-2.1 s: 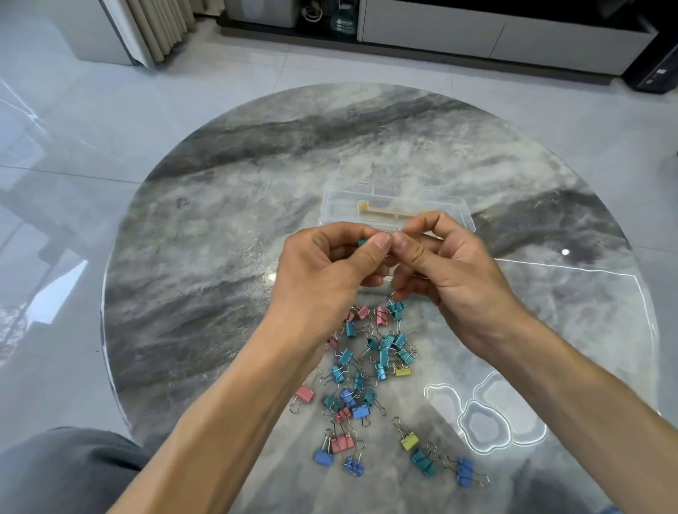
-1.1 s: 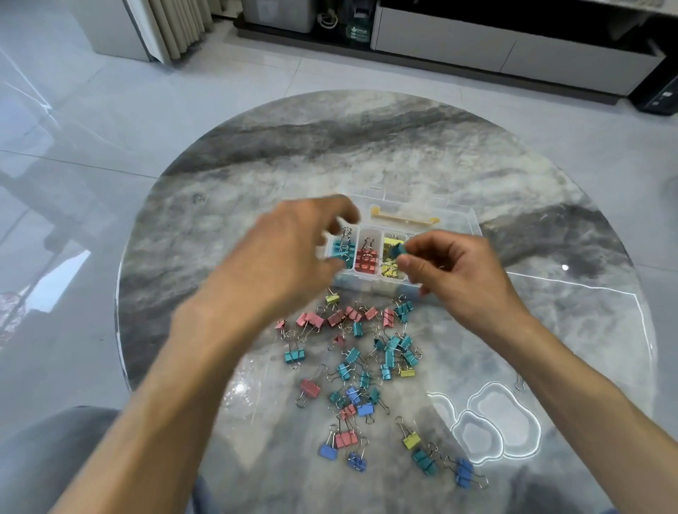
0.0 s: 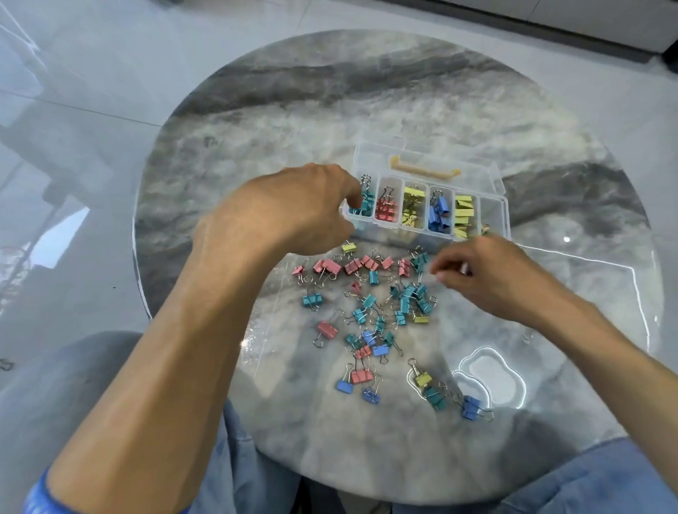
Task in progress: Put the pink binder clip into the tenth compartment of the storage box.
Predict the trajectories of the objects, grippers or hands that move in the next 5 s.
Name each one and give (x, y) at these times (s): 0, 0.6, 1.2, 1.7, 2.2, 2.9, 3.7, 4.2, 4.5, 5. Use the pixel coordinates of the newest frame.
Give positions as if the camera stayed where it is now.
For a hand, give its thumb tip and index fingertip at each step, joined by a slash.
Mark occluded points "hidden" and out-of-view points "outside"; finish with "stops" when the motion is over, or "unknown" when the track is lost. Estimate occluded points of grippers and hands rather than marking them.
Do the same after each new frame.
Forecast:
pink binder clip: (404, 266) (410, 269) (426, 219) (430, 177) (449, 188) (399, 207) (399, 203) hidden hidden hidden
pink binder clip: (370, 263) (370, 263) (370, 263) (370, 263) (370, 263) (370, 263) (371, 264) (408, 179) (438, 176) (439, 165)
left hand: (348, 215)/(364, 193) (374, 247)/(386, 226) (421, 240)/(426, 215) (432, 195)/(424, 239) (436, 188)/(422, 197) (371, 141)/(387, 125) (390, 177)/(404, 172) (443, 181)/(448, 180) (469, 189)/(456, 178) (438, 183)/(427, 184)
right hand: (436, 274)/(430, 277) (401, 273)/(399, 246) (432, 209)/(432, 216) (436, 186)/(438, 187) (442, 185)/(445, 186) (391, 194)/(391, 203) (369, 251)/(376, 246) (423, 198)/(419, 210) (445, 189)/(437, 198) (465, 161)/(449, 177)

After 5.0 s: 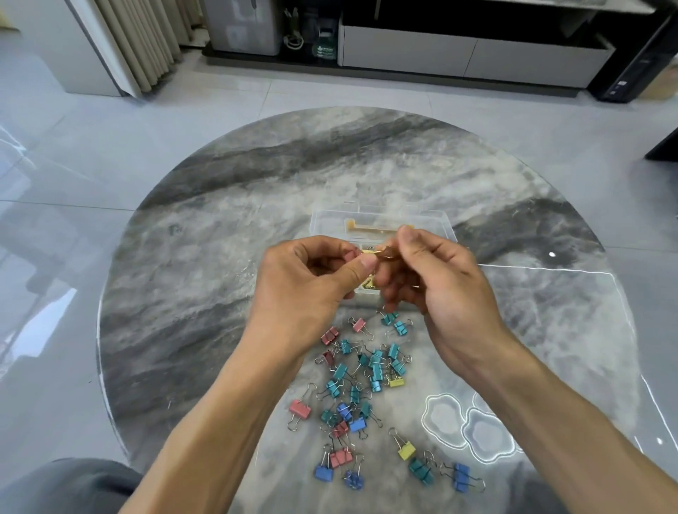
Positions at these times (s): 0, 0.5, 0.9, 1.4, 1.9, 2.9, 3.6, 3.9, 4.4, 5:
pink binder clip: (355, 255) (341, 277) (339, 273) (334, 282) hidden hidden hidden hidden hidden hidden
small pink binder clip: (359, 325) (359, 325) (359, 325) (359, 325) (359, 325) (359, 325) (363, 301) (364, 289) (368, 262) (355, 276)
left hand: (370, 261)/(360, 262) (317, 226)/(325, 218) (316, 224)/(323, 217) (322, 232)/(331, 229) (367, 256)/(354, 265) (337, 268)/(348, 264) (343, 277)/(353, 273) (367, 283)/(371, 279) (364, 256)/(371, 257) (350, 253)/(350, 253)
right hand: (389, 239)/(378, 255) (353, 257)/(357, 272) (336, 246)/(346, 255) (322, 325)/(328, 326) (358, 267)/(359, 271) (348, 267)/(352, 278) (355, 316)/(355, 322) (370, 294)/(363, 280) (371, 272)/(362, 258) (340, 292)/(353, 290)

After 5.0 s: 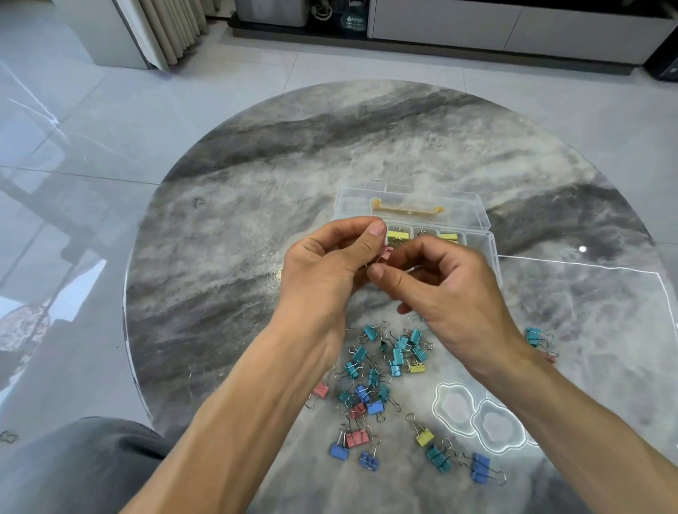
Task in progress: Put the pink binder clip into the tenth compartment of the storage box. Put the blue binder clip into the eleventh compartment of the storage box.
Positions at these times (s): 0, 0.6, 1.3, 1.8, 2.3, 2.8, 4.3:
small pink binder clip: (386, 254) (391, 243) (390, 243) (399, 239) (402, 238) hidden (470, 263)
left hand: (381, 229)/(381, 229) (388, 241)/(386, 229) (380, 243)/(373, 231) (421, 247)/(424, 243) (388, 218)/(402, 238) (401, 241)/(410, 227) (334, 195)/(350, 194)
right hand: (369, 270)/(383, 269) (391, 255)/(385, 242) (397, 251)/(394, 243) (403, 246)/(401, 251) (412, 241)/(407, 259) (408, 239)/(406, 254) (537, 280)/(551, 284)

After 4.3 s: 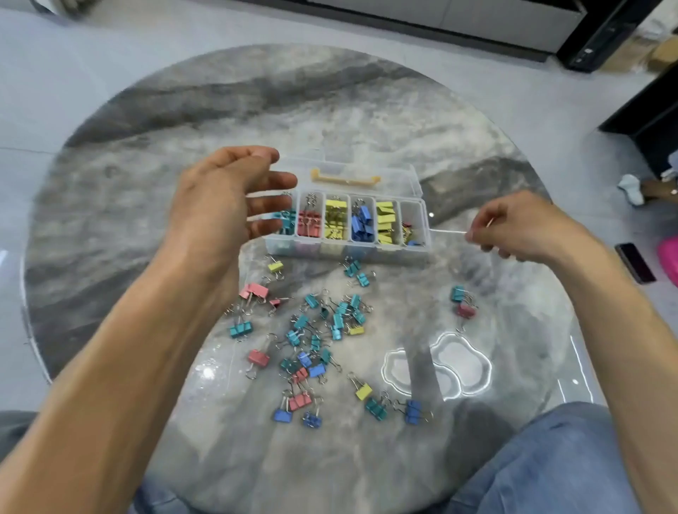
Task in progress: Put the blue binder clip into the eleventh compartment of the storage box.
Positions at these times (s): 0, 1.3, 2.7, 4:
pink binder clip: (465, 311) (352, 230) (312, 233) hidden
small pink binder clip: (275, 303) (275, 303) (275, 303) (309, 234)
left hand: (264, 157)/(282, 157) (349, 227)/(343, 232) (267, 230)/(257, 242) (321, 243)/(322, 245)
right hand: (464, 244)/(475, 247) (360, 215)/(356, 218) (308, 202)/(305, 211) (317, 230)/(319, 240)

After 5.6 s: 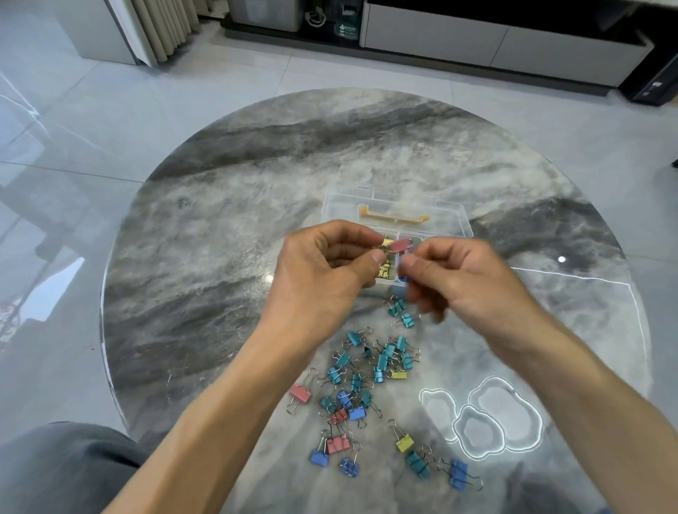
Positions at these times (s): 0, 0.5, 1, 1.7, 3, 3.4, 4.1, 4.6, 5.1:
small pink binder clip: (399, 246) (421, 262) (442, 278) (442, 278) (442, 278) (442, 278) (442, 278) hidden hidden
pink binder clip: (300, 328) (300, 328) (298, 332) hidden (380, 251) (356, 262) stops
small pink binder clip: hidden hidden hidden hidden (297, 326) (297, 326) (347, 301) (456, 273) (456, 273)
small pink binder clip: hidden hidden (268, 340) (268, 340) (268, 340) (268, 340) (268, 340) (268, 340) (316, 317)
left hand: (380, 255)/(381, 245) (306, 249)/(326, 244) (302, 257)/(317, 254) (392, 276)/(385, 271) (336, 228)/(344, 218) (304, 198)/(313, 188) (304, 197)/(314, 194) (316, 214)/(331, 216) (308, 211)/(320, 212)
right hand: (414, 257)/(420, 282) (449, 240)/(454, 263) (293, 327)/(299, 313) (362, 296)/(361, 273) (394, 232)/(391, 230) (356, 241)/(357, 244) (334, 304)/(329, 301) (473, 244)/(468, 243) (282, 327)/(267, 324)

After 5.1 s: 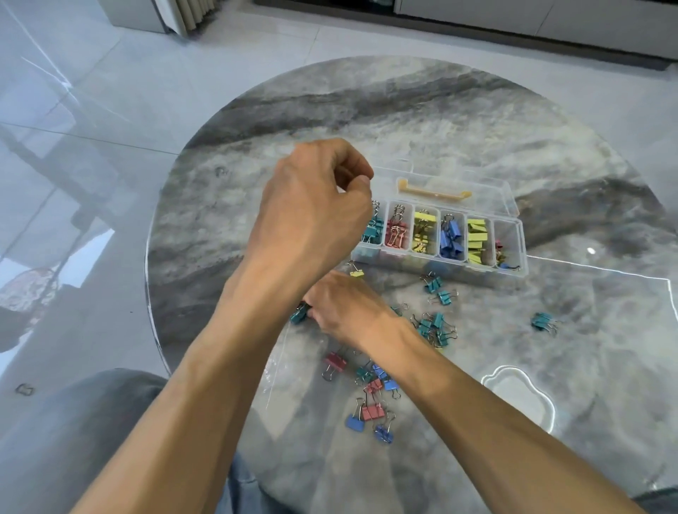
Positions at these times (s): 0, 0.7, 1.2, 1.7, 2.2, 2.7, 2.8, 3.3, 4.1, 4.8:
small pink binder clip: (359, 286) (446, 250) (460, 238) (525, 235) (479, 231) (490, 222) (493, 220) (502, 212) (505, 249) hidden
small teal binder clip: (444, 298) (444, 298) (444, 298) (444, 298) (444, 298) (444, 298) (444, 298) (444, 298) (447, 296) (455, 239)
left hand: (362, 174)/(374, 175) (434, 240)/(434, 248) (455, 232)/(455, 230) (428, 213)/(432, 220) (463, 243)/(454, 209) (425, 229)/(441, 227) (432, 223)/(438, 220) (441, 226)/(448, 210) (404, 208)/(421, 203) (450, 244)/(455, 232)
right hand: (319, 296)/(304, 293) (454, 244)/(459, 253) (466, 235)/(453, 233) (519, 236)/(516, 233) (479, 219)/(447, 214) (441, 233)/(431, 199) (441, 230)/(429, 200) (496, 218)/(508, 205) (446, 273)/(463, 290) (465, 248)/(457, 241)

